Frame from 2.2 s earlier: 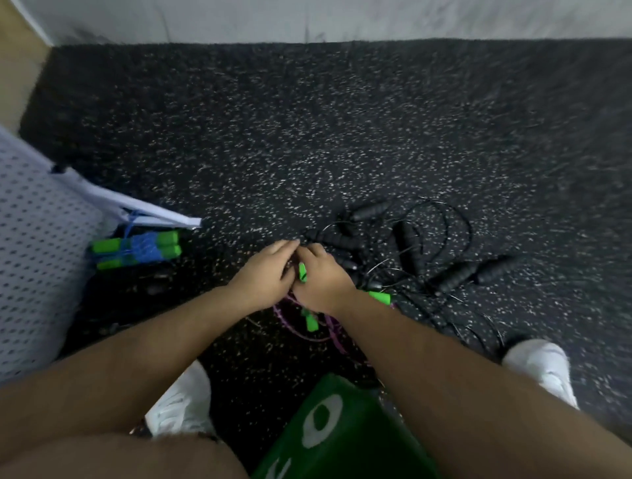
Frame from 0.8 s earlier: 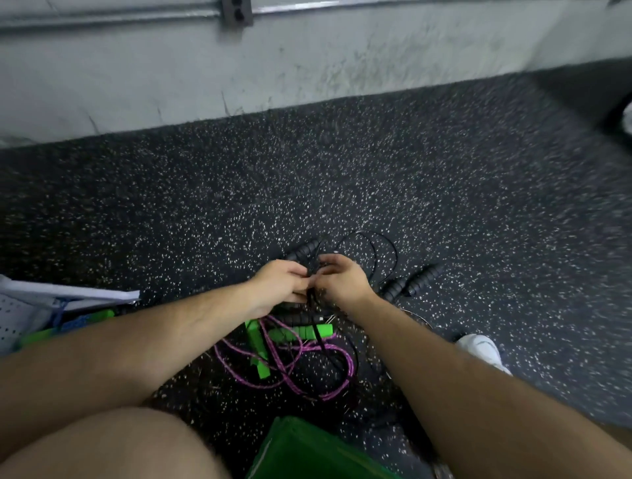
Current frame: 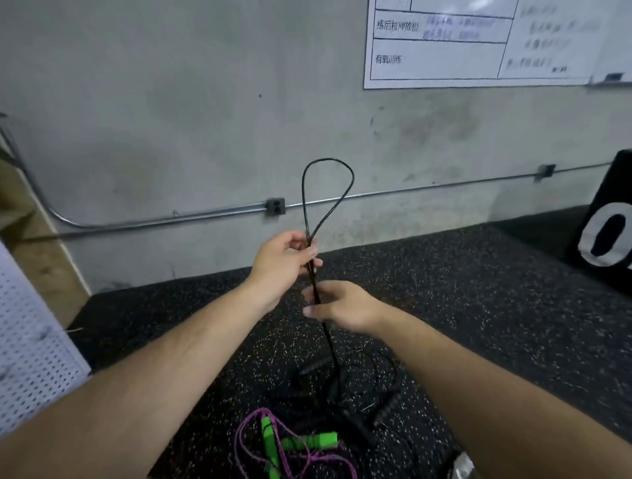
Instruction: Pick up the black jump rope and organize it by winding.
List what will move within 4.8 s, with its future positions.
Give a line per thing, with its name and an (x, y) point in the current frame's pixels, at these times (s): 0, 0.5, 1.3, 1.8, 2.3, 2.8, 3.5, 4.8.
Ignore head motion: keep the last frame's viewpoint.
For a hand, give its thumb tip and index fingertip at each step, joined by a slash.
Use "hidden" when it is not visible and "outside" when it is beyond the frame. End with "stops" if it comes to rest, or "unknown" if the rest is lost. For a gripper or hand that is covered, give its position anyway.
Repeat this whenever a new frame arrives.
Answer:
black jump rope: (320, 306) (328, 323) (308, 317) (305, 320) (306, 317) (301, 328) (302, 325) (301, 310)
left hand: (313, 250)/(314, 243) (323, 285)/(333, 287) (316, 277)/(323, 280) (293, 250)/(303, 254) (304, 248)/(309, 249) (311, 296)/(317, 294) (307, 268)/(311, 263) (281, 249)/(284, 253)
right hand: (308, 310)/(306, 299) (323, 249)/(318, 251) (313, 238)/(306, 234) (307, 266)/(304, 272) (307, 298)/(303, 295) (299, 251)/(297, 255) (300, 280)/(299, 284) (336, 312)/(327, 311)

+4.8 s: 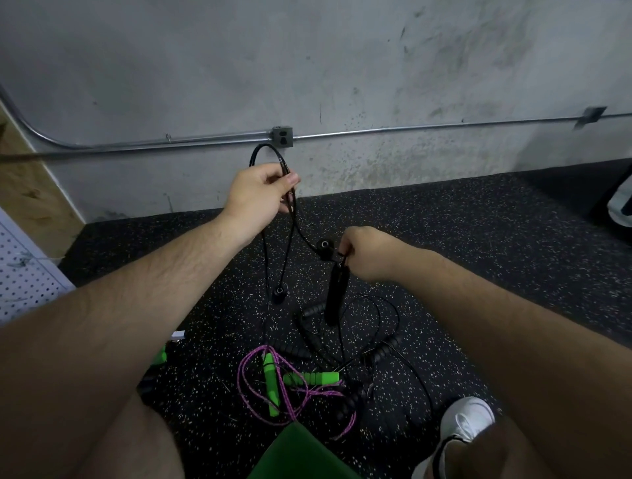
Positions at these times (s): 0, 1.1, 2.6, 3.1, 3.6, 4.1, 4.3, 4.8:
black jump rope: (314, 252) (326, 246) (311, 265) (319, 268) (287, 249) (291, 249) (287, 250) (289, 240)
left hand: (292, 177)/(297, 182) (280, 169)/(286, 177) (314, 224)/(323, 229) (318, 231)/(319, 246) (280, 207)/(278, 230) (277, 271)/(282, 216) (281, 265)/(281, 216) (275, 257)/(275, 217)
right hand: (354, 257)/(343, 254) (349, 243)/(371, 269) (317, 182)/(321, 197) (323, 178)/(323, 201) (269, 286)/(310, 222) (302, 276)/(298, 226) (292, 269)/(291, 219) (306, 255)/(307, 222)

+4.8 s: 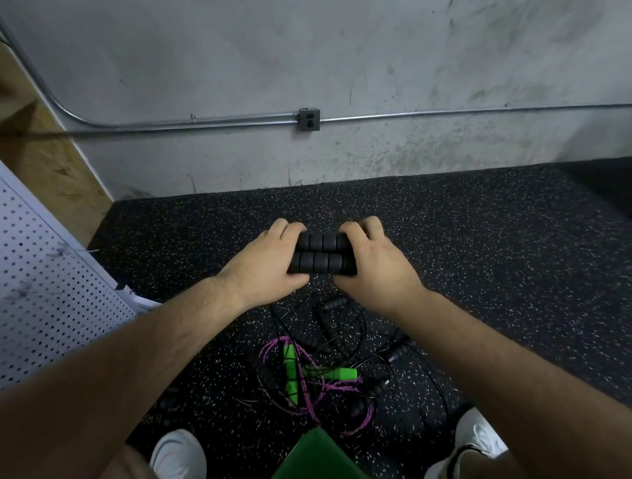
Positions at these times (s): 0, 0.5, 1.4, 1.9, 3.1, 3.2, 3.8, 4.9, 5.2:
black jump rope: (322, 253) (326, 251) (291, 234) (300, 242) (358, 272) (343, 247) (302, 235) (315, 220) (303, 223)
left hand: (307, 270)/(307, 226) (332, 268)/(345, 212) (287, 252)/(306, 207) (298, 267)/(323, 218) (347, 285)/(345, 228) (336, 265)/(333, 209) (292, 253)/(295, 207) (314, 242)/(309, 190) (297, 244)/(300, 196)
right hand: (339, 271)/(342, 234) (328, 265)/(354, 209) (261, 277)/(263, 290) (325, 239)/(343, 256) (367, 249)/(358, 252) (355, 267)/(355, 280) (328, 263)/(347, 287) (325, 256)/(320, 273) (331, 261)/(346, 281)

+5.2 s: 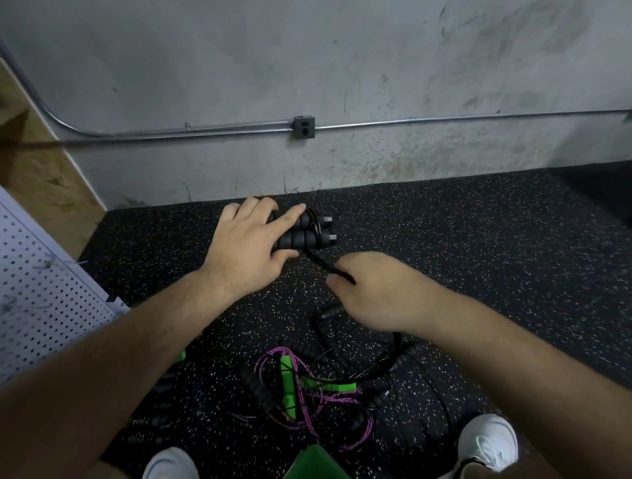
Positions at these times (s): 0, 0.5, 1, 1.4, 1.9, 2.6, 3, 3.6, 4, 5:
black jump rope: (298, 231) (337, 283) (342, 258) (303, 231) (323, 275) (340, 253) (323, 233) (340, 287) (349, 258) (367, 302)
left hand: (292, 253)/(295, 203) (329, 305)/(345, 251) (337, 288)/(339, 225) (300, 255)/(296, 201) (312, 294)/(330, 247) (332, 283)/(330, 233) (317, 260)/(314, 215) (323, 300)/(340, 261) (335, 287)/(335, 229) (348, 321)/(361, 271)
right hand: (327, 271)/(342, 291) (359, 237)/(362, 241) (356, 253)/(355, 257) (313, 279)/(327, 303) (338, 248)/(337, 253) (350, 268)/(348, 290) (321, 276)/(321, 299) (355, 249)/(352, 247) (348, 277)/(349, 299) (369, 245)/(368, 249)

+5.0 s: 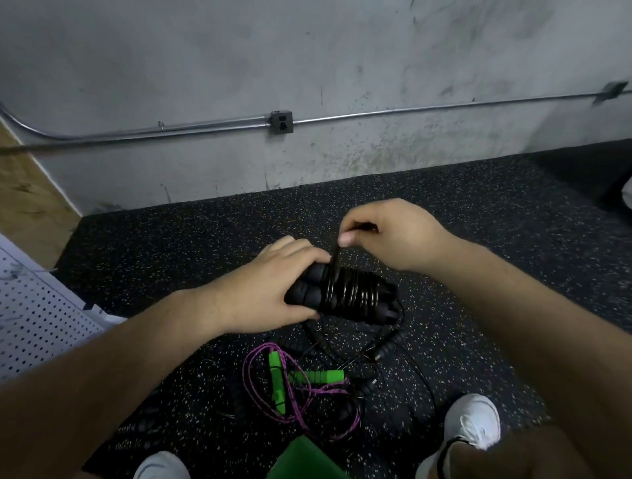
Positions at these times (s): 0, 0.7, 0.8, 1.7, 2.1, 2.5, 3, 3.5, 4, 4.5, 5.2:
black jump rope: (341, 292) (312, 252) (307, 251) (345, 221) (283, 186) (271, 187) (284, 187) (280, 185) (288, 186) stops
left hand: (322, 312)/(333, 262) (286, 271)/(291, 221) (280, 270)/(287, 222) (323, 257)/(307, 199) (284, 216)/(277, 202) (272, 206)/(281, 201) (278, 210)/(285, 195) (271, 202)/(268, 149) (277, 201)/(275, 150) (276, 201)/(273, 152) (277, 206)/(277, 158)
right hand: (340, 236)/(340, 240) (287, 299)/(290, 319) (293, 307)/(303, 327) (328, 260)/(331, 274) (264, 275)/(270, 232) (290, 238)/(280, 208) (300, 219)/(290, 203) (332, 226)/(319, 211) (336, 234)/(325, 224) (325, 233)/(314, 219) (308, 239)/(301, 231)

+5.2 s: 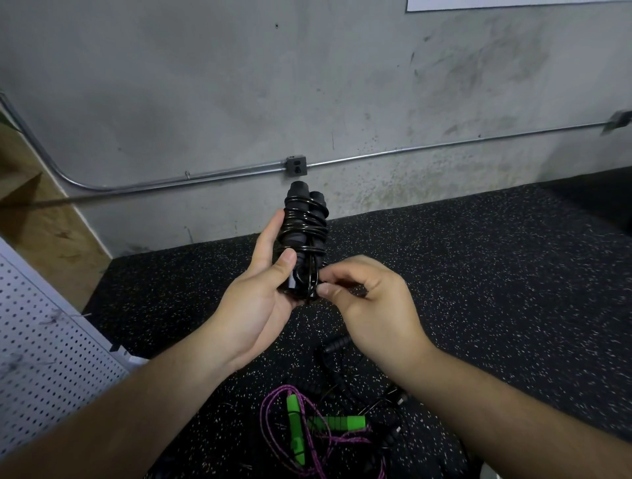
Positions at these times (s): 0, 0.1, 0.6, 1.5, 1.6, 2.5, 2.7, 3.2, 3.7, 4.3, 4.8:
black jump rope: (303, 240) (308, 242) (301, 241) (293, 245) (292, 247) (309, 276) (303, 273) (209, 307) (129, 432) outside outside
left hand: (294, 256)/(294, 213) (299, 261)/(298, 213) (294, 262)/(290, 214) (300, 269)/(305, 256) (305, 274)/(302, 258) (296, 262)/(307, 273) (260, 243)/(279, 254) (205, 324)/(188, 288) (127, 463)/(117, 445) outside (281, 430)/(281, 410)
right hand: (324, 286)/(317, 279) (320, 284)/(316, 278) (321, 285)/(320, 275) (320, 292)/(313, 262) (303, 308)/(306, 262) (337, 291)/(321, 239) (322, 285)/(317, 239) (235, 323)/(236, 284) (155, 449)/(151, 413) outside (284, 435)/(283, 411)

